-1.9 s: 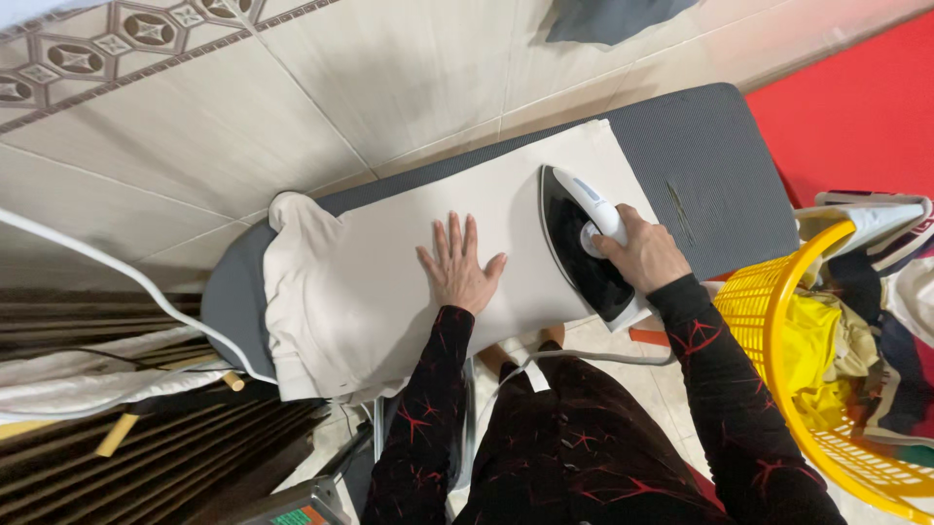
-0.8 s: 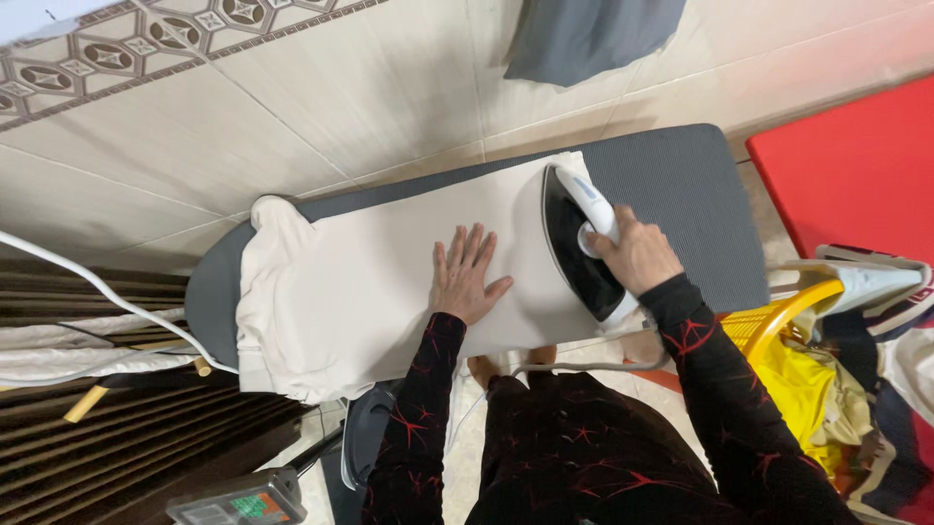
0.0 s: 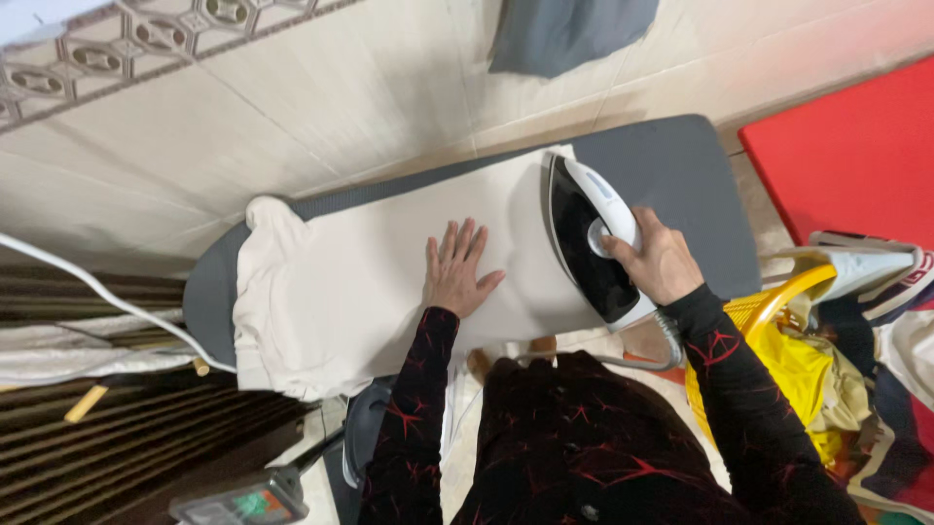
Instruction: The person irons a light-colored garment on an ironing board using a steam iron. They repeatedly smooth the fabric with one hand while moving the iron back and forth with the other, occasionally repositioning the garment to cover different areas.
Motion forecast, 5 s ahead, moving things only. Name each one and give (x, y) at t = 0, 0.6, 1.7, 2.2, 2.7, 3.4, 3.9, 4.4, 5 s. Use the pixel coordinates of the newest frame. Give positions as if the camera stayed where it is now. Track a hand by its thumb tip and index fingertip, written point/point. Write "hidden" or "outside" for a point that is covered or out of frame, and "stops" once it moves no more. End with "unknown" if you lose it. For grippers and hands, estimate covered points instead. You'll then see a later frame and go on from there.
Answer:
black and white steam iron: (595, 238) (548, 263) (445, 291) (463, 283) (636, 255) (689, 214) stops
cream polo shirt: (409, 274) (409, 274) (409, 274) (409, 274) (409, 274) (409, 274) (420, 265) (382, 238) (423, 255)
left hand: (503, 273)/(481, 226) (411, 301)/(380, 264) (386, 330)/(334, 276) (387, 322)/(337, 273) (387, 291)/(349, 261) (319, 258)/(282, 239) (287, 257)/(249, 249) (187, 218)/(179, 207) (273, 197)/(258, 195)
right hand: (606, 239)/(629, 215) (552, 280)/(579, 236) (468, 296)/(456, 254) (485, 292)/(484, 244) (651, 270)/(675, 233) (705, 205)/(755, 158) (527, 157)/(525, 123) (574, 111)/(575, 107) (548, 115)/(554, 99)

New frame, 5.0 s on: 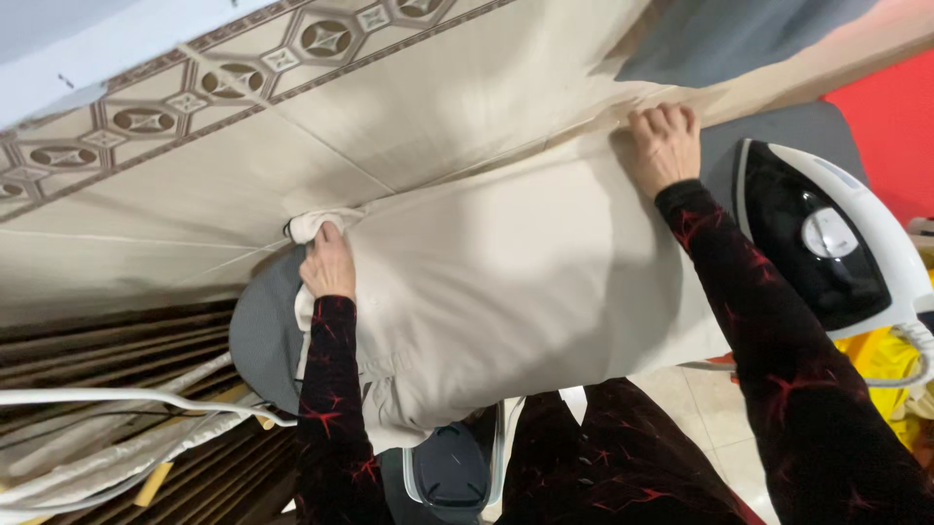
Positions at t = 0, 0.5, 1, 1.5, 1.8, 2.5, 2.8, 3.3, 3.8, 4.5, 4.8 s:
black and white steam iron: (827, 236) (827, 236) (827, 236) (827, 236) (827, 236) (682, 267) (617, 288) (604, 279) (606, 282) (631, 256) (648, 250)
cream polo shirt: (504, 284) (510, 291) (527, 298) (507, 280) stops
left hand: (343, 234)/(329, 234) (603, 204)/(620, 192) (663, 171)/(662, 173) (665, 245)/(638, 201) (709, 349)/(703, 298) (515, 303)/(477, 274) (511, 314)/(462, 284) stops
right hand: (632, 134)/(639, 117) (703, 357)/(725, 349) (696, 370)/(704, 371) (751, 383)/(754, 360) (846, 251)/(897, 225) (699, 269)/(718, 223) (626, 288)/(622, 234) (620, 280)/(613, 234) (616, 286)/(606, 234) (647, 254)/(658, 206) (660, 248)/(678, 202)

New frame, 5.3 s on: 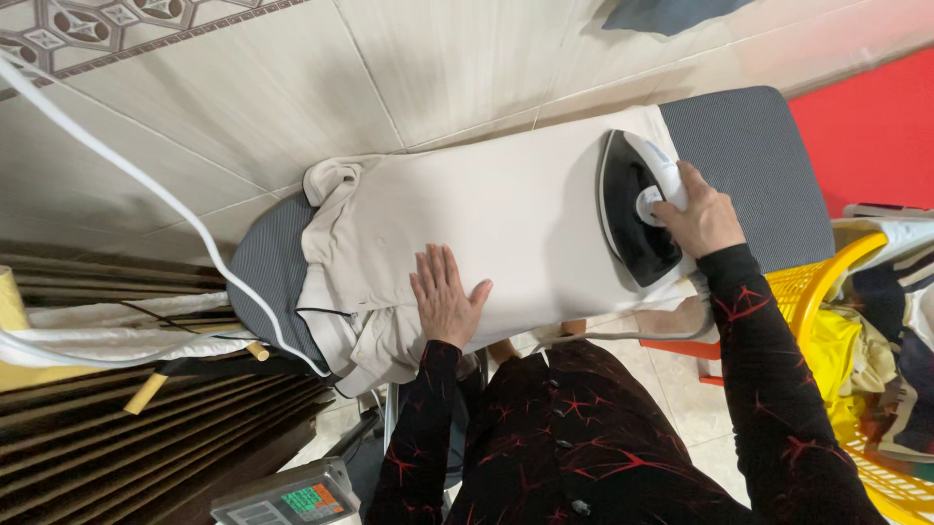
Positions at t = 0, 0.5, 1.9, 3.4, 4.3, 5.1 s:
black and white steam iron: (644, 209) (662, 205) (608, 218) (518, 232) (479, 234) (464, 239)
left hand: (490, 284)/(442, 249) (490, 285)/(449, 248) (491, 284)/(448, 247) (485, 284)/(433, 250) (482, 283)/(429, 250) (473, 290)/(415, 268)
right hand: (661, 206)/(684, 165) (679, 204)/(700, 173) (617, 219)/(618, 171) (526, 232)/(511, 190) (492, 229)/(475, 195) (472, 236)/(458, 194)

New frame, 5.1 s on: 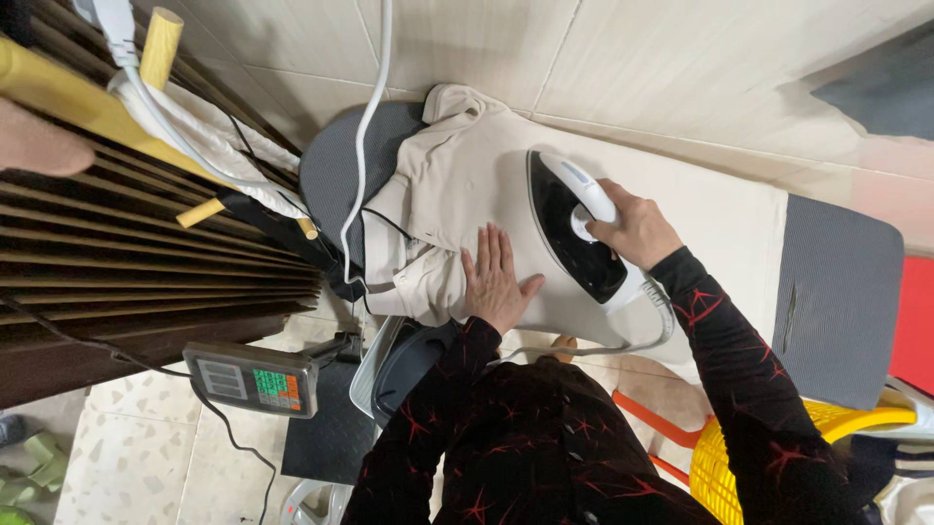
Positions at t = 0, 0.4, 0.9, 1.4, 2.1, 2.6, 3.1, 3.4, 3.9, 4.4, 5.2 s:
black and white steam iron: (579, 226) (572, 228) (560, 222) (550, 219) (543, 228) (549, 218) (567, 227) (588, 231) (621, 237) (650, 250) (668, 261)
left hand: (542, 277)/(499, 230) (539, 282)/(500, 235) (536, 283)/(500, 235) (538, 284)/(494, 239) (540, 291)/(484, 243) (540, 290)/(486, 243) (539, 291)/(487, 245) (541, 291)/(489, 244) (542, 291)/(489, 246) (543, 292)/(490, 248) (585, 248)/(571, 210)
right hand: (591, 227)/(595, 182) (585, 230)/(580, 183) (568, 222)/(567, 175) (561, 216)/(556, 168) (558, 227)/(550, 177) (553, 208)/(566, 168) (578, 226)/(578, 180) (601, 233)/(600, 187) (636, 236)/(649, 194) (662, 247)/(678, 208) (684, 265)/(695, 225)

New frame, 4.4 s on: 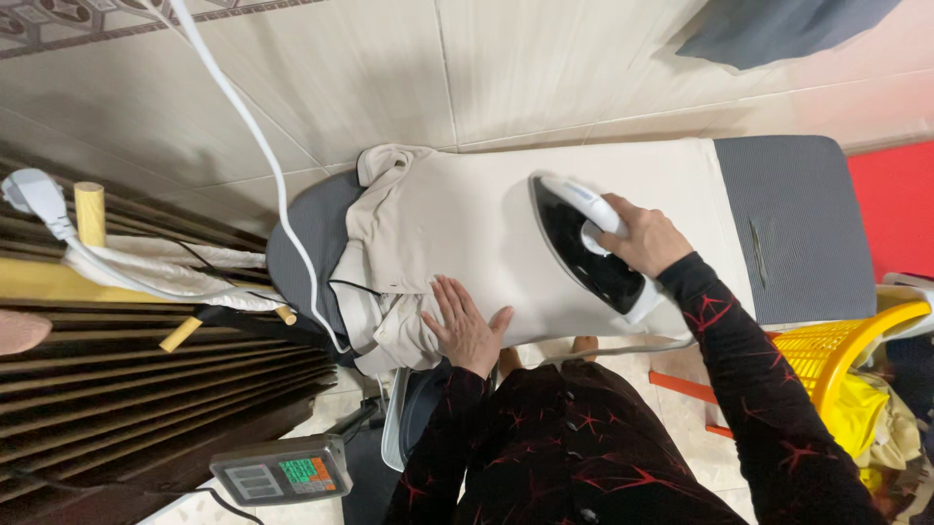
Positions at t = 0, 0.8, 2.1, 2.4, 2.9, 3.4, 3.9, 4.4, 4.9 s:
black and white steam iron: (590, 242) (611, 247) (671, 242) (678, 240) (693, 254) (713, 247) (691, 236) (712, 217) (738, 232)
left hand: (511, 307)/(450, 280) (540, 254)/(515, 223) (563, 257)/(535, 220) (605, 243)/(589, 203) stops
right hand: (597, 236)/(603, 196) (624, 246)/(626, 205) (679, 232)/(709, 199) (692, 232)/(727, 199) (706, 248)/(734, 218) (733, 241)/(765, 226) (706, 232)/(729, 191) (724, 210)/(755, 172) (749, 224)/(783, 185)

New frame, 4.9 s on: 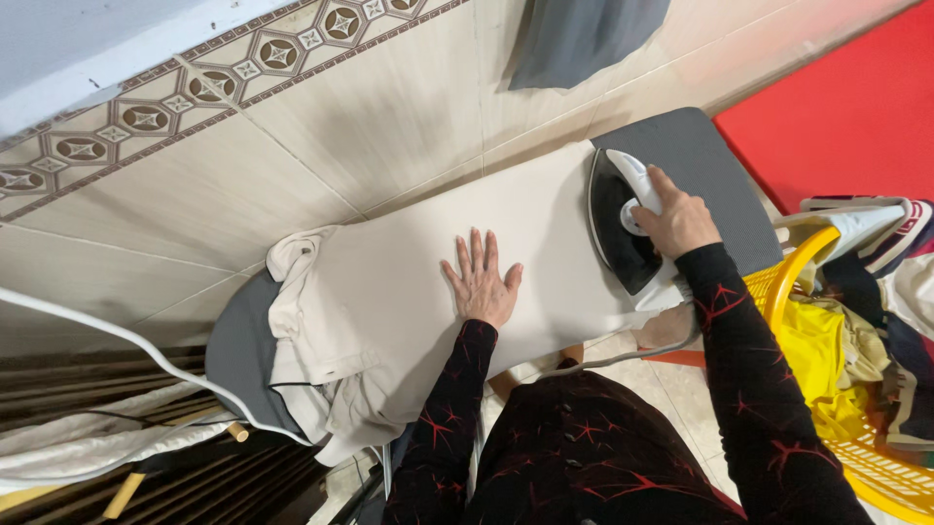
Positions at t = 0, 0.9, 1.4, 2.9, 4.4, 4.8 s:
black and white steam iron: (629, 222) (601, 229) (617, 225) (610, 232) (609, 223) (577, 245)
right hand: (635, 213)/(653, 165) (613, 222)/(630, 171) (630, 218)/(649, 174) (617, 227)/(625, 178) (618, 212)/(641, 169) (588, 238)/(599, 190)

